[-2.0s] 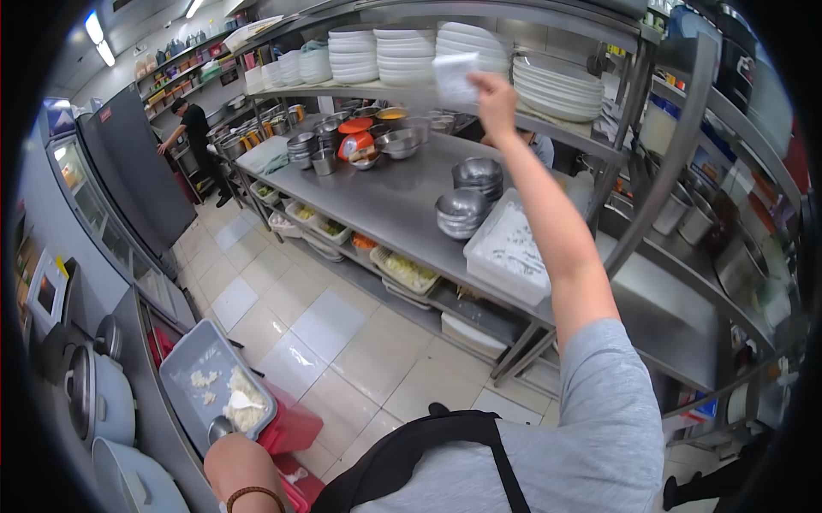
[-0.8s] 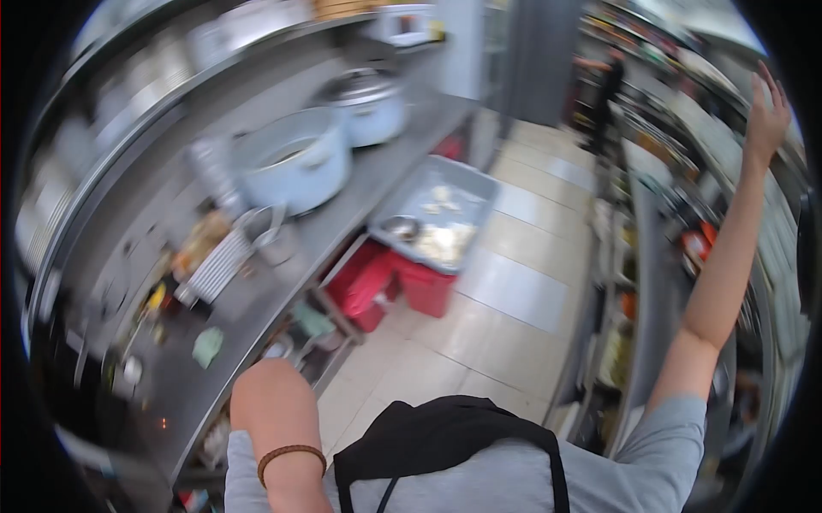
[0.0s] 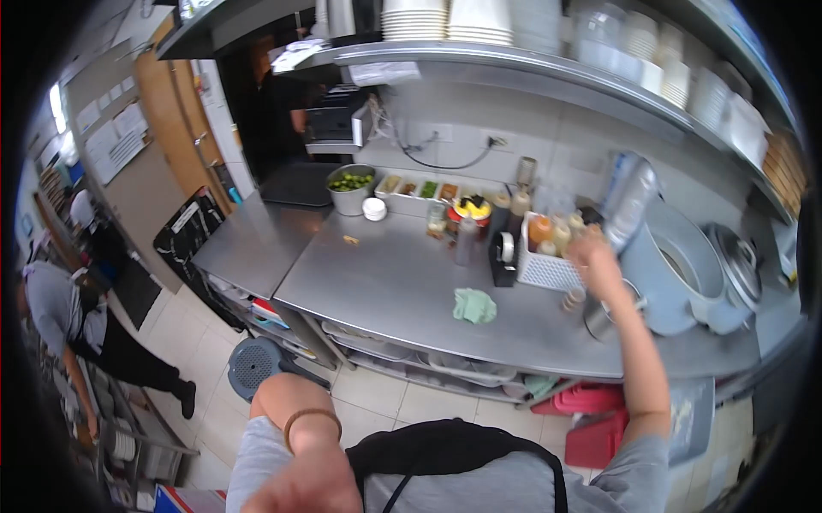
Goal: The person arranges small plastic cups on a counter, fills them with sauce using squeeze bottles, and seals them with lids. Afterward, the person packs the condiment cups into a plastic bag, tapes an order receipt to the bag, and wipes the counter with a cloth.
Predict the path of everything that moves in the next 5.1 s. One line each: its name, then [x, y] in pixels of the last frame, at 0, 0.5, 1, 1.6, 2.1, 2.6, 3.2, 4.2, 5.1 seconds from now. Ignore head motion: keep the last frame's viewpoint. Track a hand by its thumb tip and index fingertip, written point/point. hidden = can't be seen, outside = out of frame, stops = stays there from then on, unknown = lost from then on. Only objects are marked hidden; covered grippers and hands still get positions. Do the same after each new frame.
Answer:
green cloth: [474, 305] [425, 331] [473, 288] stops
stack of clear plastic cups: hidden hidden hidden [569, 196] [572, 189] [484, 209] [410, 260] [389, 279] [387, 279]
left hand: outside [363, 272]/[364, 256] [355, 239]/[354, 232] [409, 237]/[413, 226] [393, 250]/[394, 244] [466, 221]/[468, 205] [407, 265]/[410, 255] [388, 280]/[392, 278] [386, 278]/[390, 275]
right hand: [576, 260]/[575, 258] [438, 314]/[433, 308] [529, 241]/[529, 236] [572, 191]/[572, 184] [571, 193]/[573, 180] [487, 216]/[489, 199] [416, 274]/[418, 253] [405, 284]/[407, 263] [395, 286]/[397, 273]

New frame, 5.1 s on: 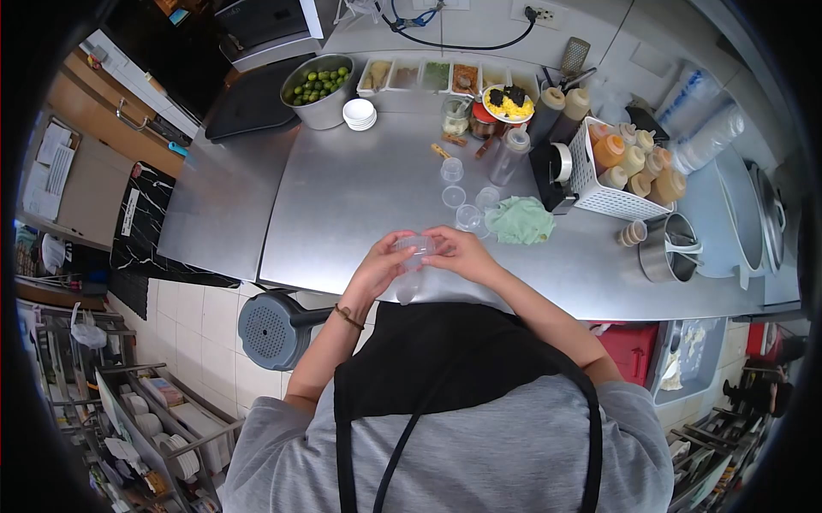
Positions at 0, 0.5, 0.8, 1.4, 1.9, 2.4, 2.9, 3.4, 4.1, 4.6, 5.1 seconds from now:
clear squeeze bottle of brown sauce: [509, 156] [509, 156] [509, 156] [509, 156] [509, 156] [479, 151] [502, 115] [503, 110] [493, 129] [485, 139] [510, 143]
stack of clear plastic cups: [414, 249] [407, 250] [393, 250] [403, 252] [391, 235] hidden hidden hidden hidden hidden hidden
small clear plastic cup: hidden hidden hidden hidden hidden [425, 177] [458, 169] [459, 167] [452, 158] [443, 150] [386, 189]
left hand: [412, 247]/[414, 234] [400, 246]/[403, 234] [390, 249]/[393, 236] [392, 247]/[398, 237] [392, 234]/[394, 219] [435, 193]/[424, 156] [459, 184]/[455, 152] [466, 180]/[454, 156] [459, 173]/[451, 119] [452, 163]/[436, 101] [394, 197]/[386, 162]
right hand: [428, 259]/[426, 232] [418, 255]/[413, 226] [422, 245]/[418, 216] [408, 267]/[402, 234] [499, 172]/[533, 152] [505, 163]/[495, 131] [501, 130]/[488, 122] [499, 123]/[492, 118] [524, 137]/[502, 110] [491, 169]/[493, 128] [501, 164]/[512, 133]

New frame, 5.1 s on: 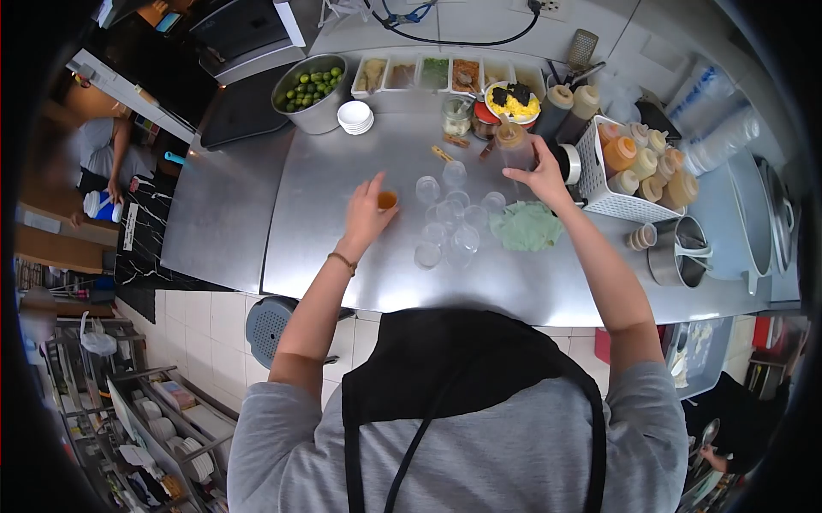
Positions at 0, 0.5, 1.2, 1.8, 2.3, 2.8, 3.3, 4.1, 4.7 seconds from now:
clear squeeze bottle of brown sauce: [515, 149] [521, 146] [532, 156] stops
small clear plastic cup: [428, 190] [421, 174] [385, 147] [415, 155] stops
small clear plastic cup: [455, 174] [455, 174] [455, 174] [455, 172] [477, 154] [476, 179] stops
small clear plastic cup: [447, 212] [447, 212] [447, 212] [444, 211] [442, 210] [427, 205] [425, 197] stops
small clear plastic cup: hidden hidden hidden hidden hidden hidden [425, 240] [384, 241] [370, 252]
small clear plastic cup: hidden hidden hidden hidden hidden hidden hidden [454, 235] [435, 222]
small clear plastic cup: [474, 217] [474, 217] [474, 217] [474, 217] [474, 217] [474, 217] [477, 215] [468, 227] [461, 236]
small clear plastic cup: hidden hidden hidden hidden hidden [452, 260] [452, 260] [452, 260] [445, 277]
left hand: [394, 207]/[384, 171] [422, 189]/[431, 177] [407, 154]/[414, 155] [435, 196]/[434, 177] [445, 225]/[450, 199] [431, 219]/[427, 201] [432, 246]/[427, 227] [393, 239]/[394, 227] [369, 271]/[376, 250]
right hand: [506, 173]/[518, 138] [511, 171]/[523, 137] [516, 166]/[537, 140] [464, 179]/[466, 155] [468, 164]/[480, 144] [470, 191]/[479, 183] [481, 226]/[472, 196] [461, 254]/[459, 240] [443, 293]/[443, 279]

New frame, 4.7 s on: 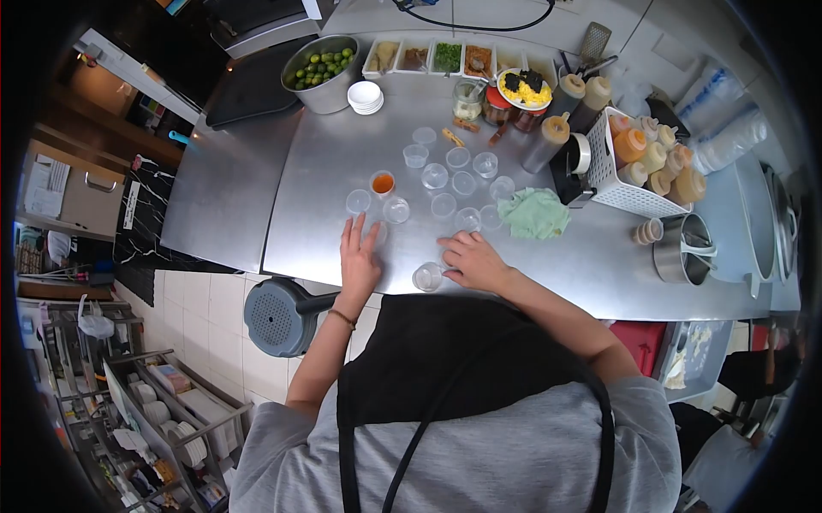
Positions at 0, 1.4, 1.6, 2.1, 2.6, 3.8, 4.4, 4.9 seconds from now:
clear squeeze bottle of brown sauce: [545, 144] [545, 144] [546, 145] [515, 120] [453, 130] [431, 141] [430, 141] [447, 143]
small clear plastic cup: [429, 276] [425, 234] hidden hidden hidden hidden hidden [425, 234]
small clear plastic cup: [451, 259] [469, 267] [469, 267] [469, 267] [469, 267] [469, 267] [469, 267] hidden
left hand: [373, 250]/[382, 229] [432, 248]/[434, 234] [471, 225]/[474, 200] [523, 136]/[491, 98] [455, 123]/[437, 132] [424, 135]/[438, 131] [425, 133]/[437, 130] [448, 135]/[431, 151]
right hand: [449, 276]/[449, 261] [508, 247]/[527, 224] [529, 168]/[561, 146] [514, 152]/[527, 116] [476, 144]/[462, 108] [450, 134]/[442, 125] [453, 134]/[443, 124] [470, 151]/[451, 125]

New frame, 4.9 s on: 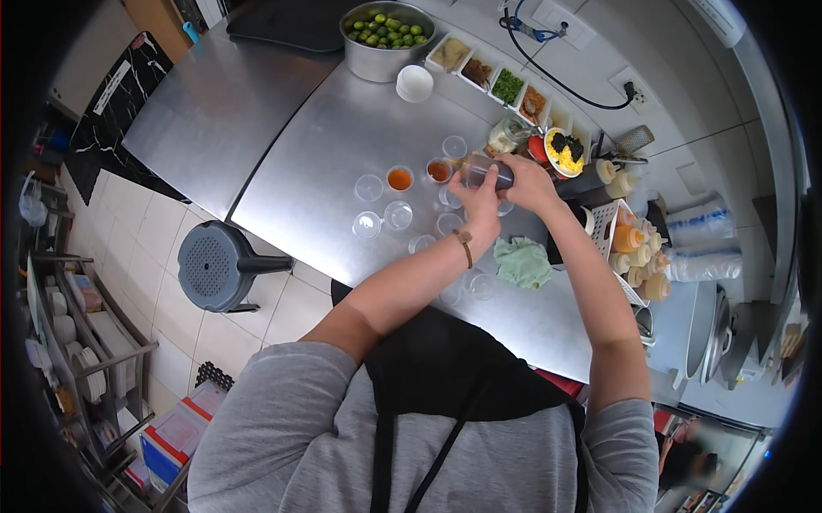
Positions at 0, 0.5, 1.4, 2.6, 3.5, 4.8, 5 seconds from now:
clear squeeze bottle of brown sauce: [485, 172] [502, 194] [482, 193] [498, 209] [437, 217] [459, 226] [466, 232]
left hand: [496, 168]/[464, 171] [510, 188]/[473, 184] [488, 187]/[476, 193] [506, 207]/[470, 199] [441, 208]/[437, 209] [465, 221]/[435, 214] [476, 231]/[441, 219]
right hand: [505, 191]/[498, 159] [513, 210]/[517, 178] [510, 204]/[503, 189] [505, 229]/[512, 198] [469, 225]/[458, 203] [472, 244]/[472, 210] [476, 251]/[480, 217]

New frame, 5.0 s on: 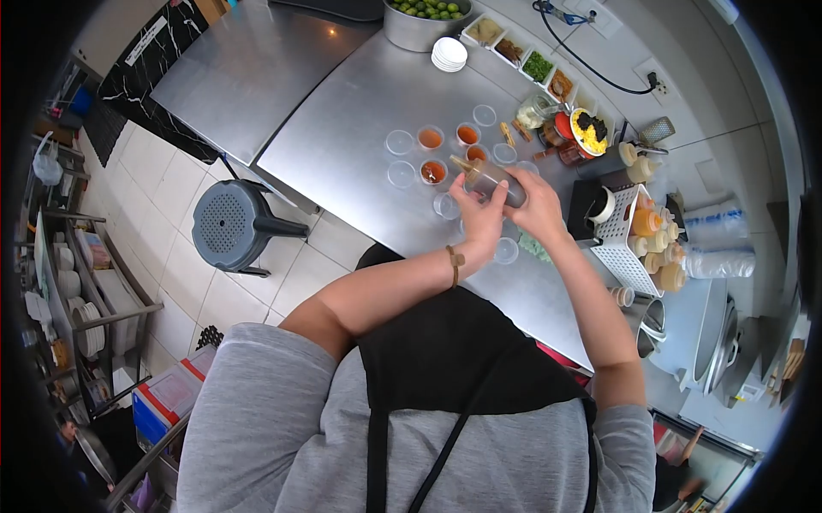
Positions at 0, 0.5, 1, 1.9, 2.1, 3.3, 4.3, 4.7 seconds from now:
clear squeeze bottle of brown sauce: [495, 183] [494, 216] [481, 211] [489, 216] [489, 217] [527, 223] [536, 232] [535, 235]
left hand: [504, 185]/[469, 174] [500, 213]/[478, 213] [487, 204]/[472, 210] [496, 216]/[473, 212] [497, 216]/[474, 213] [538, 228]/[501, 208] [543, 227]/[518, 227] [542, 231]/[523, 232]
right hand: [502, 206]/[509, 172] [513, 240]/[515, 213] [507, 225]/[504, 206] [500, 241]/[505, 208] [503, 243]/[506, 211] [529, 245]/[542, 217] [551, 253]/[556, 231] [555, 255]/[555, 234]

